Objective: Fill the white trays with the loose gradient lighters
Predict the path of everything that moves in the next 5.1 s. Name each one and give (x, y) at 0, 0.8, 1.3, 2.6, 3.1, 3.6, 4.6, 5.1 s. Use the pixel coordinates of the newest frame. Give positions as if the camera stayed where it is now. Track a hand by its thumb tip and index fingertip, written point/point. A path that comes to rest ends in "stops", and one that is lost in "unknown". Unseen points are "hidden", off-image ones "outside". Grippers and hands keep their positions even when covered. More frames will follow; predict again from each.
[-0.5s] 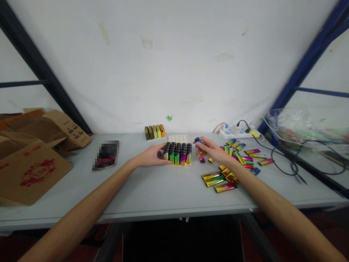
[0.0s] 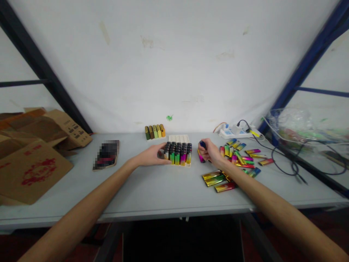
white tray full of black-capped lighters: (178, 155) (178, 155) (178, 155) (172, 156) (148, 150) (155, 144) (177, 135) (177, 135)
blue-gold gradient lighter: (203, 146) (199, 150) (189, 158) (183, 161) (156, 153) (165, 145) (186, 137) (186, 137)
white slotted tray: (179, 139) (179, 139) (179, 139) (179, 139) (179, 139) (180, 156) stops
magenta-gold gradient lighter: (201, 158) (201, 158) (201, 158) (201, 158) (201, 158) (201, 158) (201, 158) (203, 166)
left hand: (171, 163)/(173, 147) (171, 163)/(173, 147) (171, 163)/(173, 148) (165, 168)/(171, 144) (140, 161)/(146, 145) (151, 155)/(150, 139) (173, 162)/(172, 150) (174, 164)/(176, 146)
right hand: (201, 141)/(204, 149) (195, 142)/(199, 148) (186, 158)/(195, 158) (190, 155)/(184, 151) (186, 154)/(184, 145) (190, 163)/(186, 160) (190, 158)/(186, 155) (198, 164)/(204, 161)

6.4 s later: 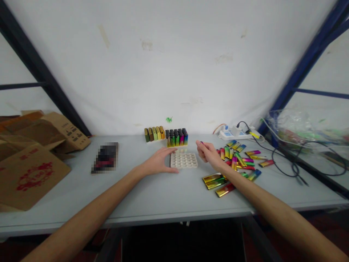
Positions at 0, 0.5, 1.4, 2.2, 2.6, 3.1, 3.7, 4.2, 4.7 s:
white slotted tray: (184, 160) (183, 160) (190, 166) (185, 160) stops
magenta-gold gradient lighter: (201, 146) (203, 145) (183, 154) (173, 149) stops
green-gold gradient lighter: (215, 184) (215, 184) (215, 184) (215, 184) (214, 171) (207, 164) stops
bunch of loose gradient lighters: (236, 162) (236, 162) (236, 162) (238, 163) (236, 161) (235, 159) (228, 160) (227, 163) (227, 163)
left hand: (178, 172)/(178, 150) (175, 170)/(175, 154) (184, 176)/(182, 160) (177, 169)/(174, 156) stops
right hand: (196, 142)/(202, 153) (196, 142)/(200, 152) (182, 156)/(185, 157) (232, 183)/(225, 162) (211, 176)/(209, 166) (229, 160)/(234, 148) (214, 154)/(215, 148) (210, 142)/(210, 144) (203, 144)/(205, 143)

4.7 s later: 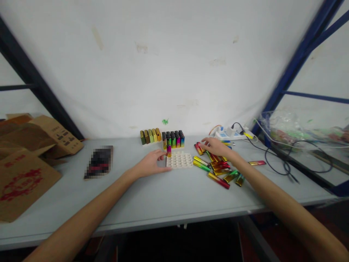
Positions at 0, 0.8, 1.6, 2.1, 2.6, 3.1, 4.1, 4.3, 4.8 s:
red-gold gradient lighter: (205, 146) (202, 140) (196, 147) (196, 147) (179, 150) (174, 152) stops
right hand: (199, 146)/(201, 145) (198, 142)/(195, 144) (191, 146)/(199, 154) (189, 147)/(193, 154) (179, 150)/(182, 154) (175, 154)/(175, 155) (196, 156)/(196, 154) (195, 152)/(199, 155) (193, 138)/(194, 151)

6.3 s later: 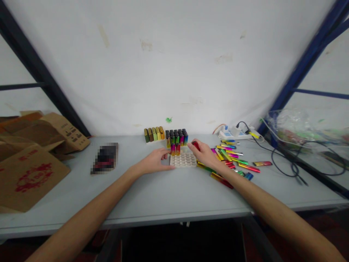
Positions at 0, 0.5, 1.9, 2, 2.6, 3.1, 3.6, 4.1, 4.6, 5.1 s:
red-gold gradient lighter: (196, 146) (189, 147) (183, 149) stops
green-gold gradient lighter: hidden hidden (204, 152) (203, 152) (201, 139) (198, 145) (197, 144) (197, 147) (197, 148) (190, 149)
right hand: (189, 144)/(194, 151) (187, 145)/(190, 153) (208, 155)/(209, 153) (207, 155)/(208, 153) (200, 143)/(199, 142) (190, 150)/(195, 149) (190, 144)/(195, 150) (194, 138)/(198, 152) (194, 141)/(198, 153) (188, 146)/(188, 147)

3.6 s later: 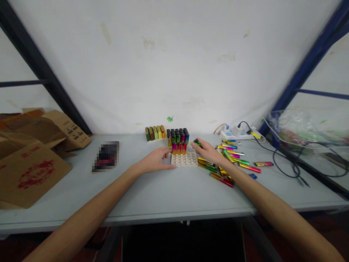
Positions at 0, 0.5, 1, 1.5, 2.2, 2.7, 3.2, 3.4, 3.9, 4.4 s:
green-gold gradient lighter: (198, 143) (198, 146) (198, 147) (191, 148) stops
gold gradient lighter: (206, 161) (206, 161) (206, 161) (206, 161) (206, 161) (206, 161) (205, 161) (202, 157) (201, 144) (201, 146)
right hand: (191, 143)/(196, 149) (196, 137)/(199, 151) (195, 140)/(199, 152) (189, 146)/(189, 146) (189, 149)/(188, 146) (193, 149)/(191, 147) (205, 161)/(206, 162) (203, 158)/(204, 158) (198, 142)/(199, 143) (196, 139)/(199, 149)

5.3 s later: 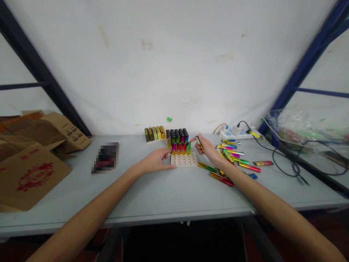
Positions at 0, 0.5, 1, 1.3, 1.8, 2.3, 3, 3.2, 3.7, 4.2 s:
gold gradient lighter: (200, 144) (196, 149) stops
green-gold gradient lighter: (207, 167) (207, 167) (207, 167) (207, 167) (208, 167) (204, 150) (201, 139) (202, 140) (203, 140) (202, 143)
right hand: (198, 135)/(193, 144) (195, 139)/(197, 140) (191, 146)/(196, 144) (190, 148)/(195, 147) (200, 164)/(203, 159) (198, 153)/(204, 152) (200, 137)/(195, 136) (200, 136)/(196, 138) (196, 138)/(203, 148) (195, 142)/(202, 148)

